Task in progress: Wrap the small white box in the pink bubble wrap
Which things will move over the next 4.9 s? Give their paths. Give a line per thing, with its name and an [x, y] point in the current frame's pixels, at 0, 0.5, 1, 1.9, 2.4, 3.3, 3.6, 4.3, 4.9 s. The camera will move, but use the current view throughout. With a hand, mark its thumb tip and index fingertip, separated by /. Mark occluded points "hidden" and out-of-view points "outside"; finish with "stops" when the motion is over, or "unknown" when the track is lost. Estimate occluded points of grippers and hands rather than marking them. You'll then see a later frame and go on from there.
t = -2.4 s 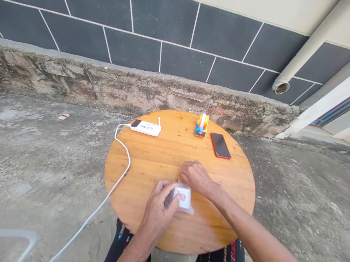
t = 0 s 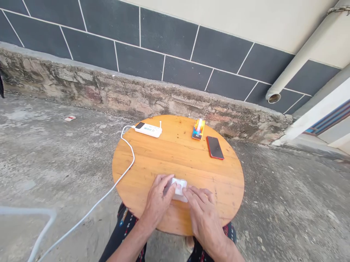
left hand: [173, 185]/[175, 176] [164, 185]/[166, 176] [169, 199]/[172, 185] [172, 193]/[177, 176] [173, 194]/[178, 178] [170, 172]/[173, 164] [168, 169]/[173, 163] [155, 170]/[167, 168] [163, 173]/[170, 169]
right hand: [195, 205]/[182, 191] [195, 212]/[194, 201] [188, 201]/[182, 198] [182, 192]/[177, 179] [181, 193]/[177, 179] [185, 179]/[183, 168] [190, 179]/[186, 167] [203, 184]/[197, 173] [198, 184]/[194, 174]

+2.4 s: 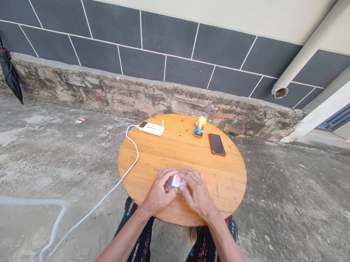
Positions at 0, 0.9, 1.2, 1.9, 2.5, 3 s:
left hand: [174, 188]/[179, 173] [171, 167]/[175, 161] [170, 165]/[174, 159] [157, 166]/[169, 164] [165, 168]/[172, 165] [162, 165]/[172, 162]
right hand: [182, 187]/[178, 174] [185, 174]/[184, 164] [190, 173]/[187, 163] [203, 178]/[198, 169] [198, 179]/[195, 169] [199, 175]/[193, 168]

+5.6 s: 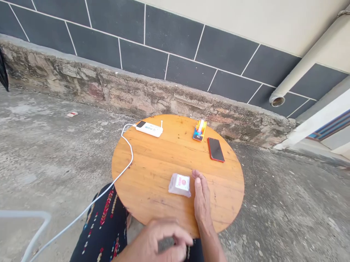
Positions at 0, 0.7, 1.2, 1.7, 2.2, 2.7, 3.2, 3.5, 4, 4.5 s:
right hand: [199, 181]/[196, 173] [185, 186]/[190, 172] [199, 184]/[198, 172] [186, 187]/[192, 171] [199, 182]/[196, 175] [202, 185]/[199, 179] [195, 179]/[192, 169] [198, 180]/[192, 170] [196, 183]/[193, 180] [195, 184]/[192, 183]

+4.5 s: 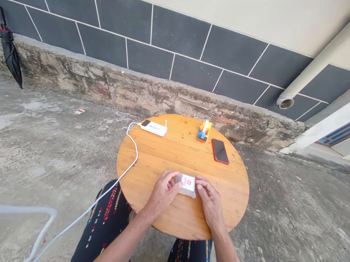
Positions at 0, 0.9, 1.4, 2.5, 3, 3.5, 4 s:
pink bubble wrap sheet: [186, 186] [185, 186] [185, 186] [187, 181] [189, 178] stops
left hand: [180, 183]/[181, 174] [179, 183]/[183, 176] [180, 187]/[184, 177] [179, 194]/[186, 173] [181, 194]/[186, 177] stops
right hand: [199, 185]/[196, 184] [189, 174]/[187, 177] [190, 173]/[187, 177] [195, 160]/[195, 167] [197, 153]/[198, 159] [194, 153]/[194, 157] [195, 147]/[195, 151]

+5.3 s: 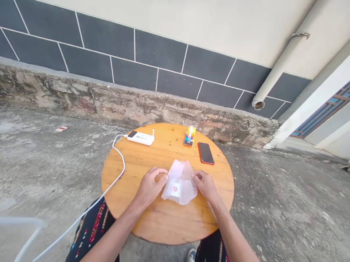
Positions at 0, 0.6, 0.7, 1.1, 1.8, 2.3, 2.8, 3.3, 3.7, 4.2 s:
small white box with red logo: [174, 189] [174, 189] [174, 189] [174, 189] [174, 189] [174, 189] [174, 189] [174, 189] [175, 182] [211, 181]
pink bubble wrap sheet: [179, 183] [178, 183] [177, 181] [174, 178] [173, 174] [174, 184] [173, 192] stops
left hand: [165, 176]/[168, 175] [174, 163]/[171, 166] [164, 160]/[162, 164] [157, 160]/[157, 163] [160, 163]/[160, 155] [159, 165]/[161, 157] [159, 167]/[160, 159] [158, 169]/[162, 160] [158, 168]/[162, 161] [159, 168]/[162, 165]
right hand: [193, 176]/[194, 180] [192, 168]/[191, 174] [193, 168]/[192, 174] [195, 166]/[193, 172] [185, 171]/[183, 172] [175, 224]/[175, 218] [194, 226]/[189, 225] [187, 211]/[183, 211] [180, 189]/[178, 173] [212, 184]/[215, 175]

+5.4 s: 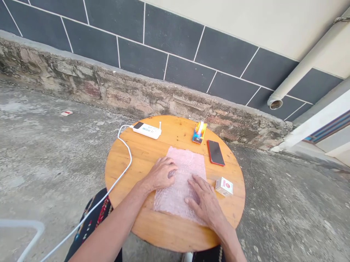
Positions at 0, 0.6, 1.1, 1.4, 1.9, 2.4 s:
right hand: [189, 198]/[189, 181] [176, 232]/[172, 225] [193, 201]/[190, 189] [206, 209]/[203, 205] [199, 208]/[197, 199] [203, 208]/[200, 199]

